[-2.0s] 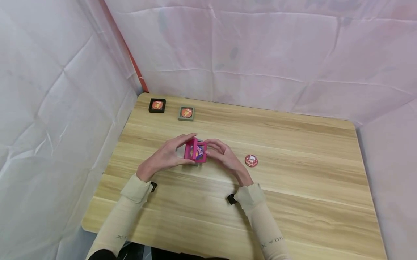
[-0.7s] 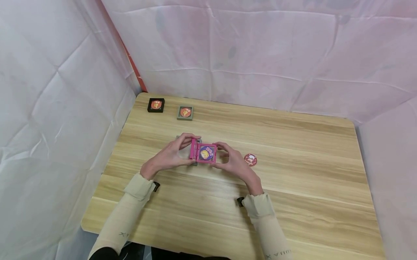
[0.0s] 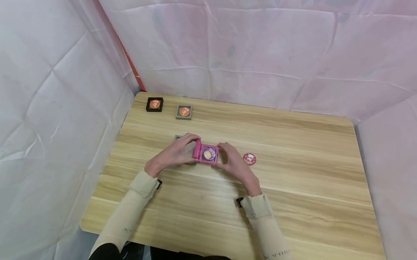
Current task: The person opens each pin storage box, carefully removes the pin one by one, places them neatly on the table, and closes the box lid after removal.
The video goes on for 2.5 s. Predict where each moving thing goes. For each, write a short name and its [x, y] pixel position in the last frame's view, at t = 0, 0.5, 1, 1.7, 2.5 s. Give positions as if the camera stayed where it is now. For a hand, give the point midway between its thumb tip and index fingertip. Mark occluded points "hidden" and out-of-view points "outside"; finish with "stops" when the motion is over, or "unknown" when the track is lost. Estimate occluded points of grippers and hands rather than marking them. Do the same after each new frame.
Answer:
right hand: [221, 156] [222, 156] [222, 157] [210, 153] [210, 155]

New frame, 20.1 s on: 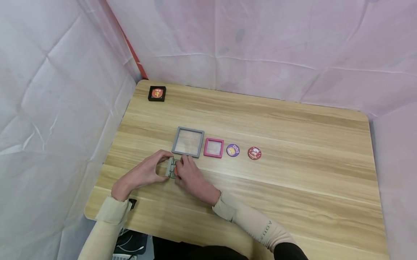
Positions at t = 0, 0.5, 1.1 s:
orange round pin: [176, 170] [180, 170] [193, 172]
right hand: [183, 174] [186, 172] [197, 174]

